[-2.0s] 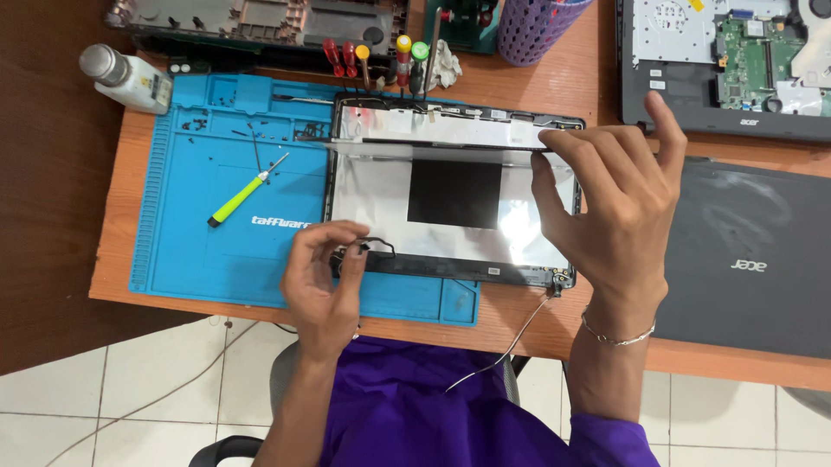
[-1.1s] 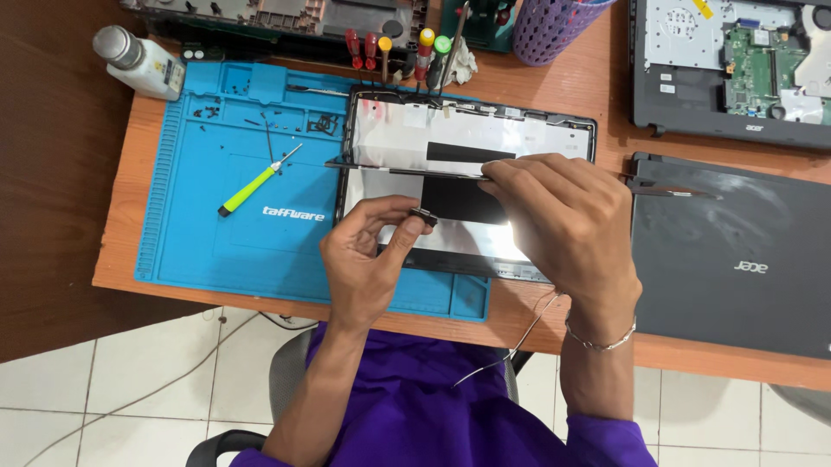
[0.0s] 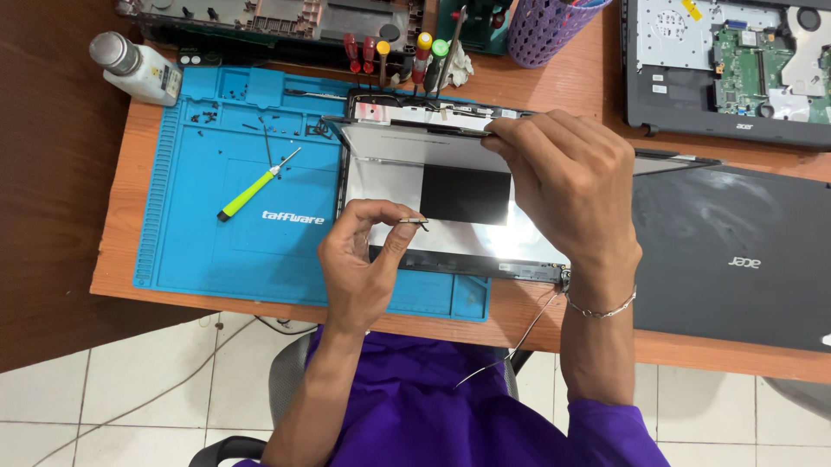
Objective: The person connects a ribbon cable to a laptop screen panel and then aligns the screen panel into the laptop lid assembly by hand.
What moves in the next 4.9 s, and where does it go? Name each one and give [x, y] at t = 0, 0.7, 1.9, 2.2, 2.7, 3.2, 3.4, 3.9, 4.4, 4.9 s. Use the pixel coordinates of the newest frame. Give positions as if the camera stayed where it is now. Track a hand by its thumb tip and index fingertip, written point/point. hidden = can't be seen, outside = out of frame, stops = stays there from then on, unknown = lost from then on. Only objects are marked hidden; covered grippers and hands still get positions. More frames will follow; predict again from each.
display ribbon cable: [408, 222] [411, 223] [417, 263] [367, 264] [360, 284] [348, 261] [349, 266] [356, 273] [384, 241] [398, 242]
left hand: [415, 225]/[405, 216] [417, 226]/[409, 215] [428, 228]/[439, 221] [354, 273]/[358, 262] [358, 290]/[361, 280] [327, 270]/[330, 264] [334, 274]/[335, 271] [354, 282]/[354, 277] [386, 245]/[381, 248] [400, 247]/[396, 248]

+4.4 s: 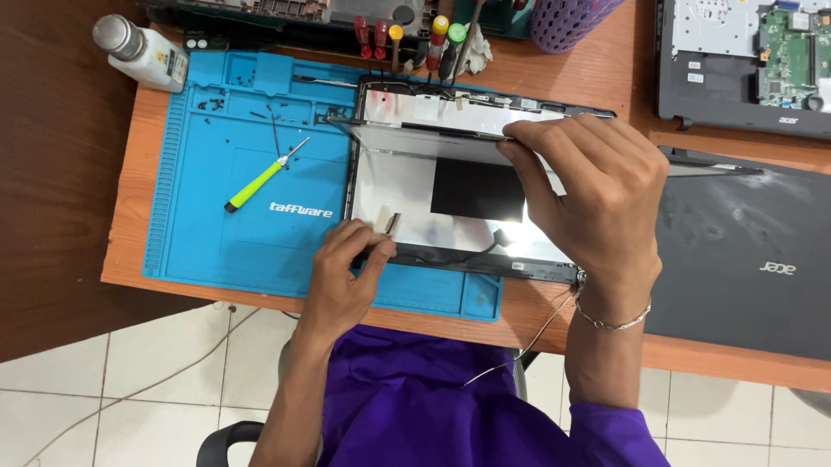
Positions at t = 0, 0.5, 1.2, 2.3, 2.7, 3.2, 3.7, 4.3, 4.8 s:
display ribbon cable: [390, 240] [404, 241] [408, 247] [420, 226] [364, 254] [338, 262] [381, 266] [407, 263] [394, 270]
left hand: [392, 244]/[386, 247] [406, 246]/[401, 247] [407, 242]/[403, 241] [432, 221]/[426, 215] [361, 258]/[359, 254] [294, 286]/[300, 284] [379, 249]/[388, 234] [400, 243]/[418, 238] [389, 279]/[364, 287]
right hand: [501, 135]/[517, 137] [505, 144]/[519, 145] [539, 149]/[514, 119] [517, 161]/[509, 142] [516, 157]/[506, 139] [521, 152]/[510, 138] [518, 153]/[508, 137] [520, 160]/[509, 145] [521, 160]/[508, 144]

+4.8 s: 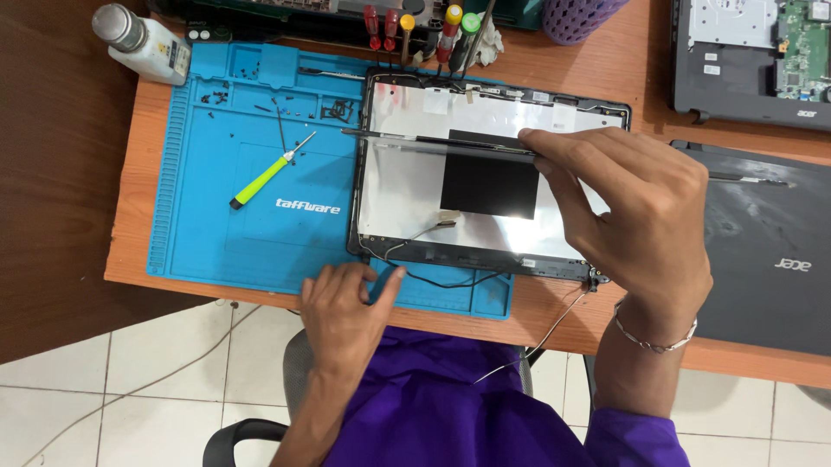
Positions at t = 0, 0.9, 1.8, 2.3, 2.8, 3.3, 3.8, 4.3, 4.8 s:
laptop screen panel: [512, 152] [514, 155] [505, 214] [504, 228] [620, 233] [751, 257] [765, 246] [767, 283] [694, 214]
display ribbon cable: [400, 265] [395, 279] [405, 297] [405, 297] [405, 297] [405, 297] [405, 297] [405, 297] [427, 276]
left hand: [398, 275]/[372, 283] [383, 275]/[375, 276] [306, 223]/[367, 247] [358, 246]/[380, 233] [497, 252]/[507, 237] [624, 252]/[607, 255] [642, 254]/[620, 253] [620, 260]/[611, 255] [425, 207]/[427, 202]
right hand: [543, 154]/[531, 137] [542, 154]/[526, 137] [531, 265]/[513, 238] [665, 249]/[683, 222] [735, 293]/[757, 262] outside outside outside [560, 247]/[570, 216]

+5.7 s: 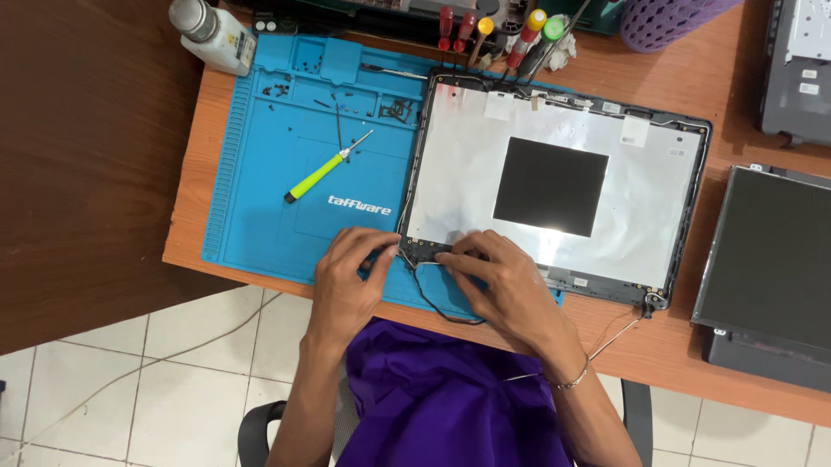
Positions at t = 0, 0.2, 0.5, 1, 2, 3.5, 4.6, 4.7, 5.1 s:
display ribbon cable: [421, 279] [420, 280] [425, 289] [424, 293] [426, 297] [425, 300] [423, 307] stops
left hand: [393, 249]/[395, 236] [395, 249]/[398, 237] [411, 248]/[406, 228] [402, 246]/[408, 229] [398, 243]/[401, 229] [397, 256]/[405, 242] [400, 264]/[405, 250] [400, 267]/[404, 247] [399, 270]/[398, 257]
right hand: [452, 273]/[440, 257] [445, 281]/[439, 256] [441, 238]/[433, 208] [446, 229]/[421, 205] [456, 247]/[416, 229] [451, 237]/[424, 220] [443, 258]/[414, 241] [439, 260]/[414, 240] [449, 256]/[412, 241]

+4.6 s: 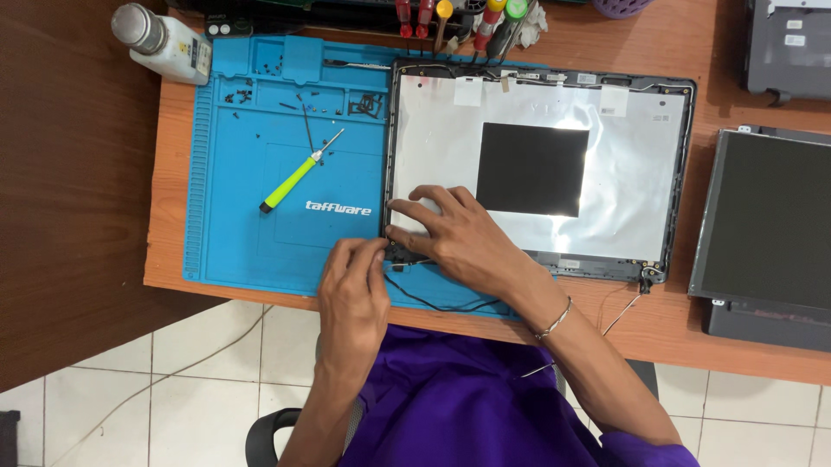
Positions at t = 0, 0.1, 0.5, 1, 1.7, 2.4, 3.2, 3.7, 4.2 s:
display ribbon cable: [413, 293] [412, 292] [410, 293] [402, 287] [416, 269] [425, 260] [426, 262] [418, 274] [425, 263]
left hand: [377, 254]/[381, 240] [377, 257]/[380, 237] [377, 260]/[376, 247] [371, 269]/[381, 250] [352, 274]/[385, 255] stops
right hand: [422, 244]/[390, 229] [419, 246]/[390, 228] [428, 241]/[389, 228] [414, 285]/[413, 262] [457, 262]/[439, 245] [468, 260]/[473, 254] [462, 255]/[468, 258] [446, 275]/[447, 273] [462, 258]/[462, 258]

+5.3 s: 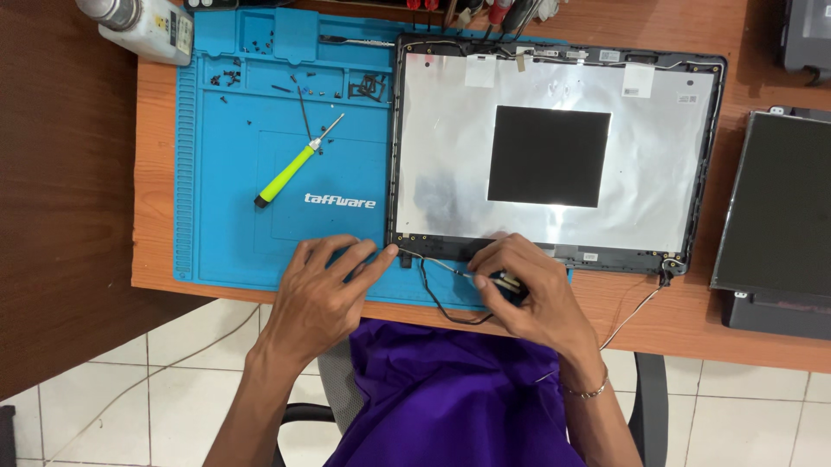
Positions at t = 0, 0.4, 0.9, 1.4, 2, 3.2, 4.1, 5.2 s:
display ribbon cable: [436, 263] [423, 258] [410, 257] [409, 242] [408, 240] [416, 241] [420, 252] [431, 253]
left hand: [355, 279]/[390, 249] [352, 281]/[390, 249] [349, 280]/[390, 250] [351, 279]/[390, 250] [349, 275]/[391, 249] [379, 279]/[398, 238] [360, 271]/[398, 240] [361, 286]/[403, 252]
right hand: [476, 278]/[483, 279] [426, 274]/[439, 251] [409, 262]/[418, 254] [408, 243]/[417, 236] [410, 239]/[418, 232] [421, 242]/[434, 240] [427, 274]/[421, 262] [425, 254]/[430, 249]

